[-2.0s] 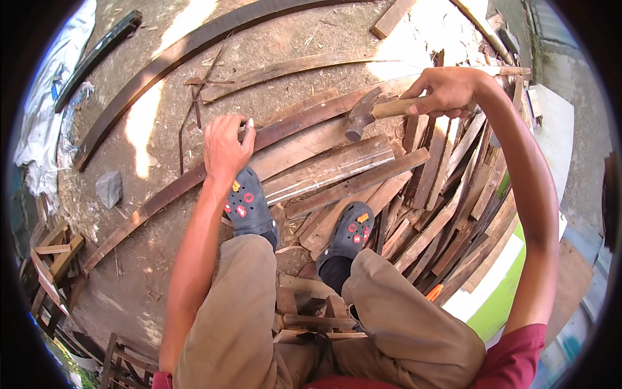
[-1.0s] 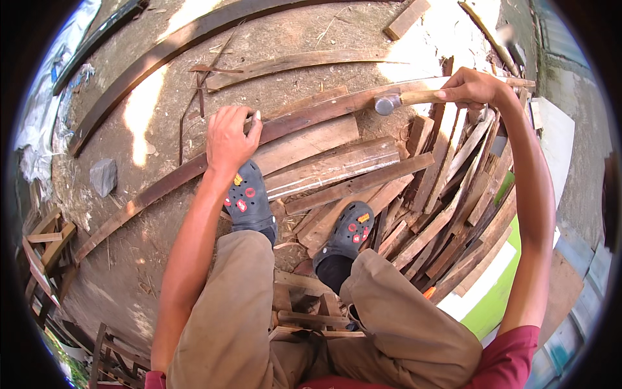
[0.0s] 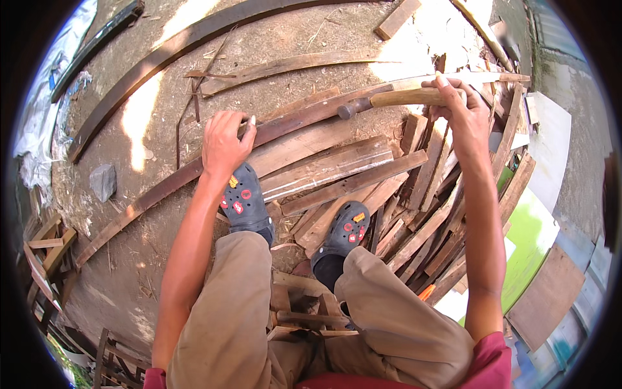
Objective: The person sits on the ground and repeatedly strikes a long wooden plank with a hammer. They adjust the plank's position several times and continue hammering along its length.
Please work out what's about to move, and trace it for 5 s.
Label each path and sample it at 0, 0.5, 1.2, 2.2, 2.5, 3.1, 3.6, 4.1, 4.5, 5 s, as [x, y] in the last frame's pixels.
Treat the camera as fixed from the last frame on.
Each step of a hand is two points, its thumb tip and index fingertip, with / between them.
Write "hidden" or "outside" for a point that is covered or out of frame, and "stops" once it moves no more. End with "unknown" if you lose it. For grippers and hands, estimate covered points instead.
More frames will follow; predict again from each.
claw hammer with wooden handle: [394, 98] [417, 92] [407, 95] [402, 101] [406, 95] [411, 92] [389, 91] [397, 92] stops
long reddish-brown wooden plank: [296, 120] [312, 114] [307, 114] [301, 118] [307, 115] [314, 111] [309, 114] stops
left hand: [252, 124]/[246, 120] [271, 142]/[255, 126] [268, 144]/[253, 125] [270, 145]/[254, 125] [268, 145]/[253, 127] [264, 143]/[251, 124] stops
right hand: [442, 79]/[432, 86] [453, 70]/[447, 79] [445, 72]/[441, 81] [449, 69]/[437, 86] [444, 76]/[438, 88] [454, 74]/[444, 83] [436, 65]/[425, 76] [441, 77]/[435, 85] [446, 71]/[438, 80] [426, 60]/[420, 71]

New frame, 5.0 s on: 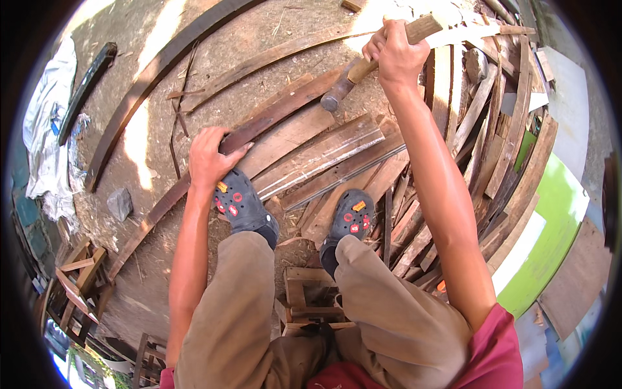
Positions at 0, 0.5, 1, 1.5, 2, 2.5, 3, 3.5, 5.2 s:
claw hammer with wooden handle: [367, 65] [299, 71] [375, 71] [386, 62] [389, 60] [419, 61] [412, 89] [379, 55] [383, 60]
long reddish-brown wooden plank: [284, 107] [270, 114] [284, 108] [283, 106] [282, 105] [286, 104] [284, 107] [280, 106] [278, 108]
right hand: [387, 19]/[383, 33] [265, 75]/[280, 73] [416, 30]/[401, 51] [444, 33]/[422, 44] [464, 35]/[444, 45] [449, 49]/[442, 53] [458, 44]/[459, 62] [442, 29]/[439, 40] [450, 30]/[441, 35]

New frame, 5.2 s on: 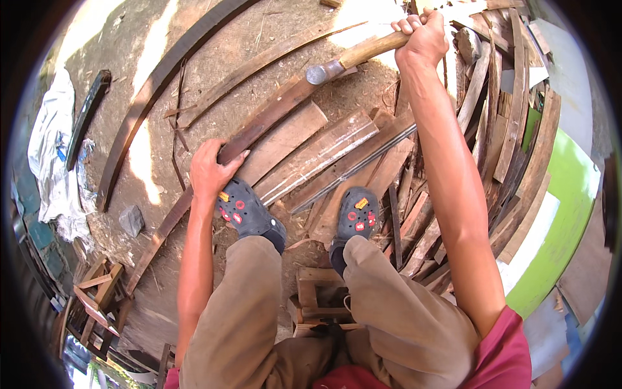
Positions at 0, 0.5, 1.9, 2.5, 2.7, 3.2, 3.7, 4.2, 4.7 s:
claw hammer with wooden handle: [367, 50] [339, 51] [350, 51] [356, 36] [353, 35] [354, 35] [381, 32] [352, 14] [291, 45]
long reddish-brown wooden plank: [274, 112] [272, 111] [273, 107] [273, 107] [273, 107] [284, 103] [305, 97] [313, 74] [312, 74]
left hand: [243, 153]/[225, 143] [244, 150]/[226, 139] [279, 121]/[263, 80] [342, 76]/[318, 72] [345, 73]/[318, 70] [354, 71]/[324, 64] [399, 40]/[377, 41] [382, 24]/[365, 37] [300, 17]/[294, 40]
right hand: [430, 8]/[422, 15] outside/[372, 10] [389, 0]/[392, 23] outside outside [371, 19]/[380, 31] [380, 6]/[387, 21] outside/[392, 14] [398, 6]/[402, 21]

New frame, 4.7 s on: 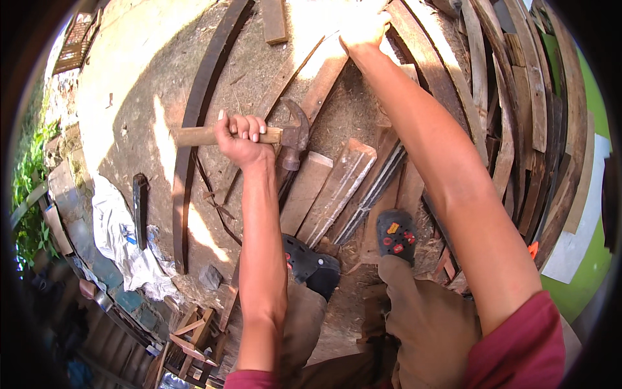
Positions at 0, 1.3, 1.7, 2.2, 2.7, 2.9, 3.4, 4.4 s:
claw hammer with wooden handle: [248, 135] [300, 81] [327, 78] [310, 73] [249, 114] [282, 159] [261, 100] [280, 96]
long reddish-brown wooden plank: [303, 119] [291, 147] [289, 153] [295, 151] [296, 146] [293, 127] [296, 138] [303, 133]
left hand: [238, 106]/[248, 127] [320, 96]/[311, 101] [340, 93]/[328, 97] [335, 82]/[324, 90] [263, 102]/[265, 123] [274, 140]/[279, 159] [286, 87]/[282, 102] [288, 88]/[289, 104]

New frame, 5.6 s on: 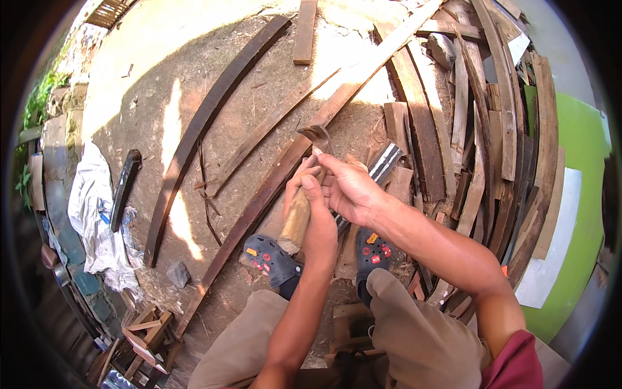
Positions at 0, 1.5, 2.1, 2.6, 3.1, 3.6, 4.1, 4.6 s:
claw hammer with wooden handle: [303, 190] [382, 53] [366, 57] [370, 76] [396, 121] [380, 60] [375, 58] [351, 113]
long reddish-brown wooden plank: [290, 159] [299, 149] [297, 148] [300, 148] [300, 145] [301, 145] [302, 146] [294, 142]
left hand: [307, 175]/[317, 169] [290, 146]/[283, 150] [290, 143]/[283, 149] [284, 142]/[279, 142] [283, 142]/[278, 143] [284, 144]/[278, 145] [286, 146]/[281, 146] [279, 138]/[271, 137]
right hand: [324, 149]/[309, 162] [378, 34]/[375, 42] [373, 28]/[374, 33] [369, 52]/[373, 62] [404, 71]/[417, 95] [399, 18]/[387, 24] [372, 18]/[369, 22] [338, 92]/[350, 112]

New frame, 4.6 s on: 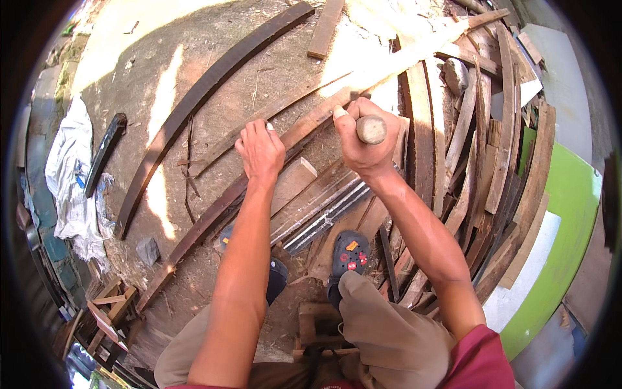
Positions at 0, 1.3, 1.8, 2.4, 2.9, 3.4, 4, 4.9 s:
claw hammer with wooden handle: [367, 126] [372, 254] [357, 266] [372, 255] [372, 244] [363, 240] [420, 93] [407, 60]
long reddish-brown wooden plank: [292, 136] [245, 162] [245, 162] [255, 152] [273, 164] [284, 156] [298, 152] [293, 146]
left hand: [278, 129]/[269, 126] [316, 190]/[327, 193] [264, 141]/[245, 125] [274, 152]/[249, 142] [285, 171]/[268, 158] [282, 168]/[268, 158] [287, 178]/[272, 159] [285, 176]/[269, 158]
right hand: [360, 102]/[367, 125] [403, 278]/[416, 267] [341, 283]/[363, 285] [350, 265]/[372, 269] [352, 249]/[369, 258] [341, 252]/[355, 241] [445, 54]/[430, 69] [399, 24]/[397, 33]

